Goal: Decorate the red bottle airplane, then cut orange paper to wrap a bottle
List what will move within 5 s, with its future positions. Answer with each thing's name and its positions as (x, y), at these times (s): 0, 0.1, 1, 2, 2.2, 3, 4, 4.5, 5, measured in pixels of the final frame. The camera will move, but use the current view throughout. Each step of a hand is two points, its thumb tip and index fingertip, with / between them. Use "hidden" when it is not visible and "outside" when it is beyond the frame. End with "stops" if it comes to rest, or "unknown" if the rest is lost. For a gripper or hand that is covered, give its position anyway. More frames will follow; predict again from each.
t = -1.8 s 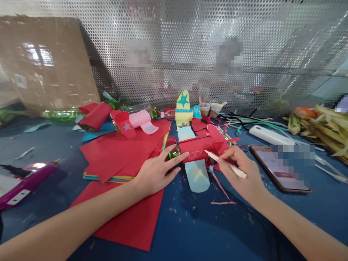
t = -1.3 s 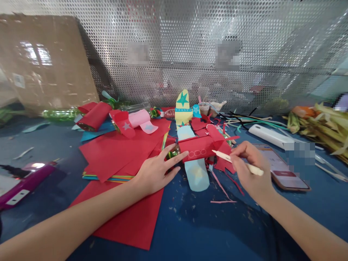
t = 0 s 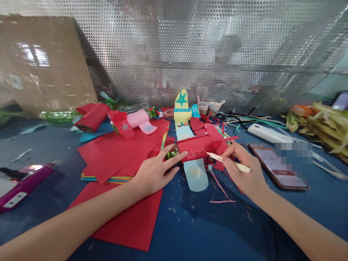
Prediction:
white marker pen: (229, 162) (229, 162) (229, 160) (224, 166) (212, 171) (211, 171) stops
right hand: (225, 157)/(228, 163) (225, 157)/(229, 163) (225, 155)/(227, 160) (219, 160)/(222, 164) (209, 169)/(209, 170) (206, 169)/(204, 167) stops

